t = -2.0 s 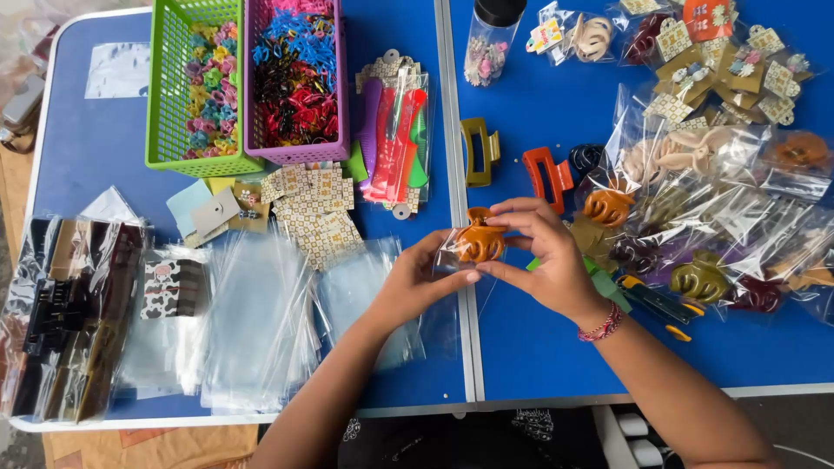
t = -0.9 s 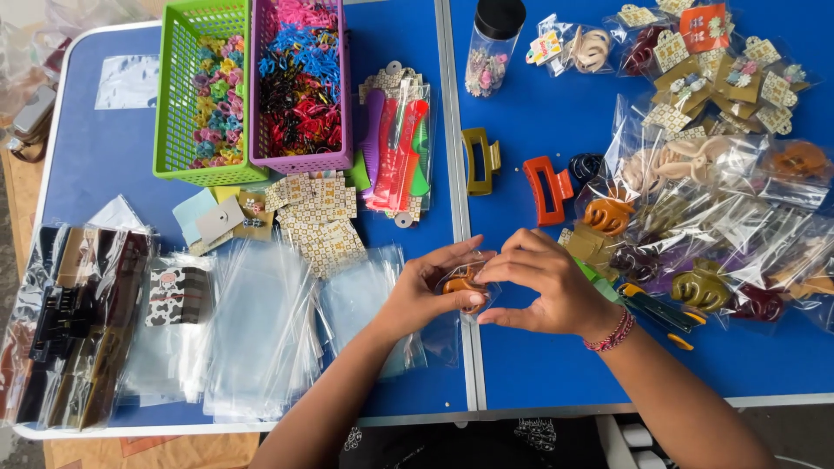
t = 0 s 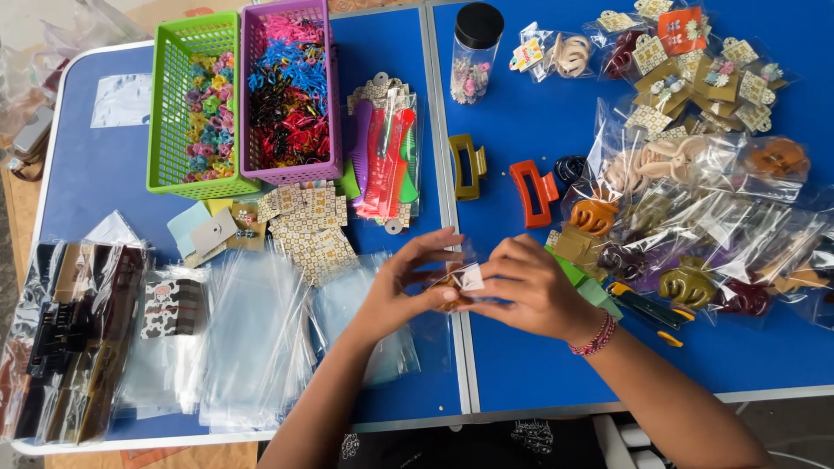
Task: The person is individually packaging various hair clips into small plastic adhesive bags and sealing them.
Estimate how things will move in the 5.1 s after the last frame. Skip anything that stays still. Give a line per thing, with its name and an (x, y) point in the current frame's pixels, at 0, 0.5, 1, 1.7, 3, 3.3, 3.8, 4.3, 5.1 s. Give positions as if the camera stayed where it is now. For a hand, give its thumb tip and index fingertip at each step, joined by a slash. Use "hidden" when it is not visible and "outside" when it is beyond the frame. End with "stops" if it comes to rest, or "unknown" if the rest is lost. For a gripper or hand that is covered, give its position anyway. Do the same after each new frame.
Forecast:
amber round claw clip: (453, 284) (450, 283) (448, 284) (458, 242) (449, 259) (448, 258) (449, 246) (389, 229) (619, 151)
clear plastic adhesive bag: (459, 284) (452, 286) (451, 287) (457, 238) (447, 262) (447, 264) (456, 261) (424, 231) (641, 126)
left hand: (466, 302)/(456, 232) (472, 301)/(469, 261) (469, 292)/(470, 265) (481, 304)/(453, 219) (478, 303)/(464, 265) (483, 299)/(466, 268) (454, 275)/(458, 264) (398, 248)/(404, 220) (407, 267)/(414, 246)
right hand: (460, 303)/(475, 296) (459, 309)/(470, 295) (461, 311)/(465, 300) (483, 260)/(479, 246) (465, 271)/(467, 254) (462, 271)/(475, 256) (467, 265)/(477, 254) (513, 252)/(511, 197) (665, 118)/(714, 71)

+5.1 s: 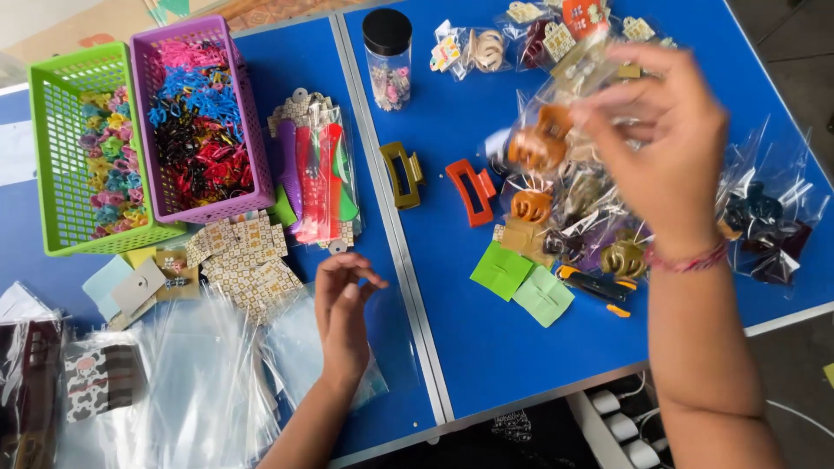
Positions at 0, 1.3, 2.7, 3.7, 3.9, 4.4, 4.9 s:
amber round claw clip: (538, 141) (525, 96) stops
clear plastic adhesive bag: (554, 115) (531, 94) stops
red rectangular claw clip: (470, 191) (463, 192) (466, 238) (464, 236) (462, 234) (469, 236) (470, 222)
clear plastic adhesive bag: hidden hidden (194, 381) (359, 268) (378, 268) (397, 276) (400, 281)
left hand: (353, 287)/(359, 263) (228, 341)/(208, 334) (151, 360)/(148, 359) (344, 263)/(344, 245) (357, 267)/(348, 247) (381, 278)/(369, 261) (386, 278)/(376, 266)
right hand: (575, 103)/(609, 54) (481, 206)/(465, 182) (496, 191)/(492, 177) (457, 219)/(454, 206) (452, 223)/(447, 208) (462, 234)/(486, 217) (476, 216)/(480, 195)

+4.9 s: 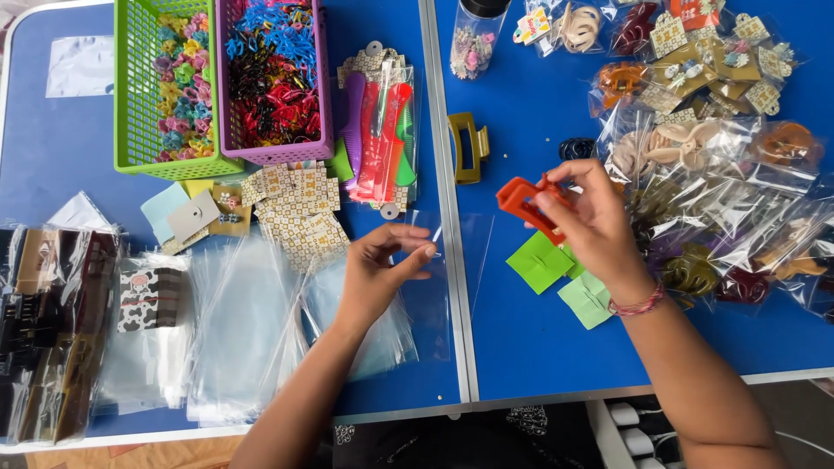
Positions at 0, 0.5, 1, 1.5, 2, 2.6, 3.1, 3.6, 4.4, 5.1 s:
red rectangular claw clip: (534, 208) (526, 285) (517, 283) (507, 289) (513, 286) (521, 300) (527, 296) (530, 294) (495, 257) (511, 293)
clear plastic adhesive bag: (452, 257) (464, 301) (473, 305) (475, 318) (479, 325) (476, 343) (479, 339) (498, 348) (495, 329) (469, 344)
left hand: (438, 251)/(429, 237) (448, 261)/(446, 252) (466, 276)/(460, 253) (474, 294)/(469, 260) (471, 293)/(461, 261) (476, 303)/(469, 281) (481, 310)/(478, 287) (468, 291)/(472, 299) (473, 300)/(485, 300) (477, 315)/(487, 307)
right hand: (544, 203)/(552, 182) (493, 262)/(494, 281) (487, 265)/(484, 264) (476, 288)/(470, 263) (484, 286)/(484, 278) (493, 297)/(496, 293) (497, 288)/(502, 292) (494, 289)/(502, 292) (505, 263)/(492, 234) (518, 297)/(485, 284)

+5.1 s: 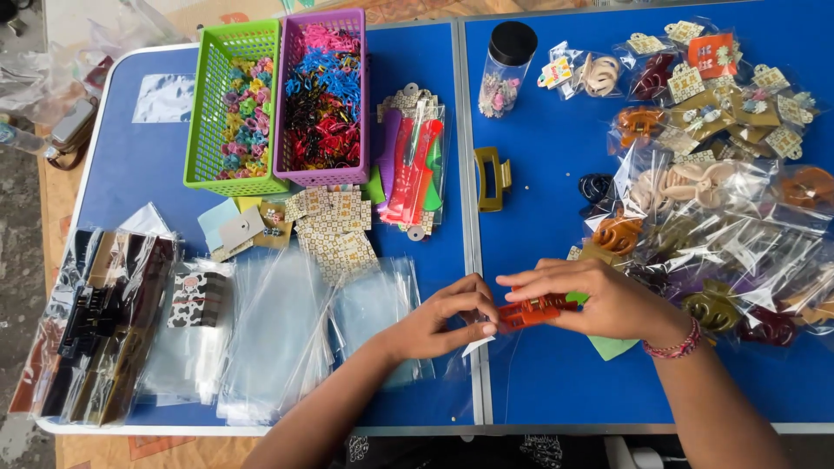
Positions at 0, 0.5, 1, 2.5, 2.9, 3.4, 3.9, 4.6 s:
red rectangular claw clip: (532, 313) (522, 305) (519, 298) (508, 280) (506, 281) (511, 287) (508, 294) (500, 302)
clear plastic adhesive bag: (489, 358) (498, 349) (497, 350) (482, 308) (484, 305) (493, 311) (490, 326) (481, 330)
left hand: (497, 331)/(508, 324) (495, 308)/(498, 301) (489, 295)/(488, 289) (497, 303)/(482, 251) (498, 303)/(486, 255) (495, 311)/(482, 258) (482, 286)/(482, 276) (484, 289)/(484, 283)
right hand: (538, 317)/(507, 301) (524, 311)/(518, 276) (514, 295)/(511, 278) (506, 285)/(500, 270) (507, 290)/(499, 277) (512, 289)/(505, 284) (524, 276)/(516, 276) (509, 278)/(501, 272)

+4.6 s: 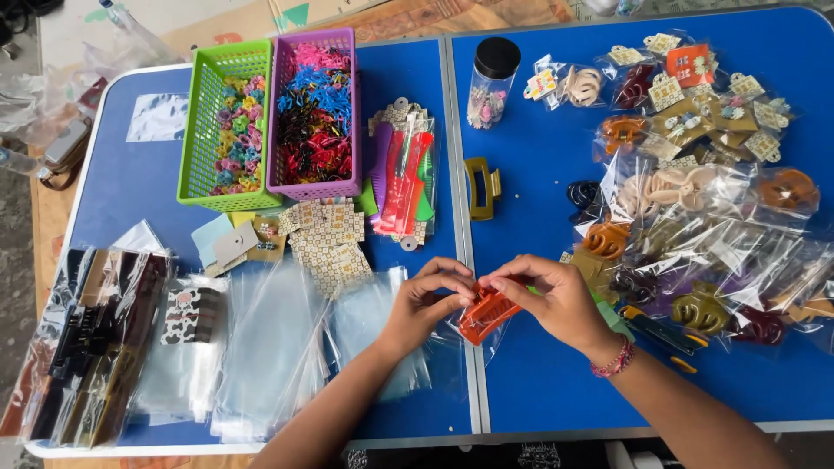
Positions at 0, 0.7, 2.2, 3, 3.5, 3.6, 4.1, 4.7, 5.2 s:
red rectangular claw clip: (487, 310) (499, 306) (493, 308) (487, 304) (484, 303) (483, 302) (489, 274) (479, 257) (449, 277)
clear plastic adhesive bag: (469, 339) (466, 350) (474, 359) (468, 342) (469, 327) (468, 325) (458, 283) (437, 246) (418, 257)
left hand: (472, 298)/(472, 292) (474, 297)/(473, 293) (475, 323)/(469, 311) (472, 312)/(467, 253) (487, 336)/(474, 268) (489, 337)/(472, 269) (473, 306)/(445, 259) (478, 302)/(464, 267) (463, 295)/(446, 260)
right hand: (496, 286)/(488, 280) (497, 311)/(479, 278) (495, 288)/(481, 276) (502, 280)/(487, 257) (499, 279)/(490, 289) (498, 280)/(490, 288) (511, 279)/(506, 264) (513, 269)/(511, 242) (485, 306)/(484, 276)

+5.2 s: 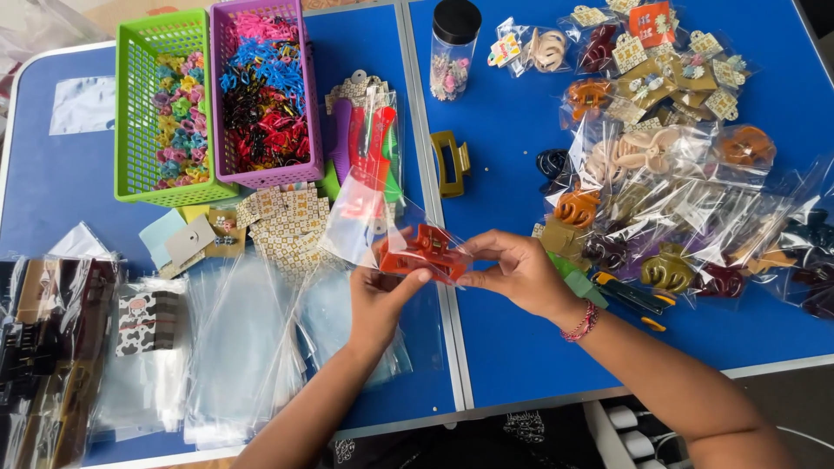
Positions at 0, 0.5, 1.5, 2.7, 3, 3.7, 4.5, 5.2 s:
red rectangular claw clip: (422, 255) (418, 258) (418, 252) (419, 258) (422, 255) (418, 275) (414, 263) (414, 265)
clear plastic adhesive bag: (388, 237) (403, 245) (421, 254) (428, 257) (430, 254) (437, 279) (426, 268) (425, 273)
left hand: (438, 272)/(418, 238) (455, 280)/(439, 261) (449, 286)/(422, 238) (367, 235)/(382, 220) (379, 264)/(371, 221) (445, 298)/(411, 248) (435, 282)/(408, 235) (442, 283)/(416, 234)
right hand: (461, 281)/(457, 251) (457, 280)/(466, 258) (455, 274)/(460, 248) (461, 281)/(457, 245) (461, 276)/(458, 242) (460, 279)/(468, 270) (455, 284)/(462, 274) (456, 286)/(462, 282)

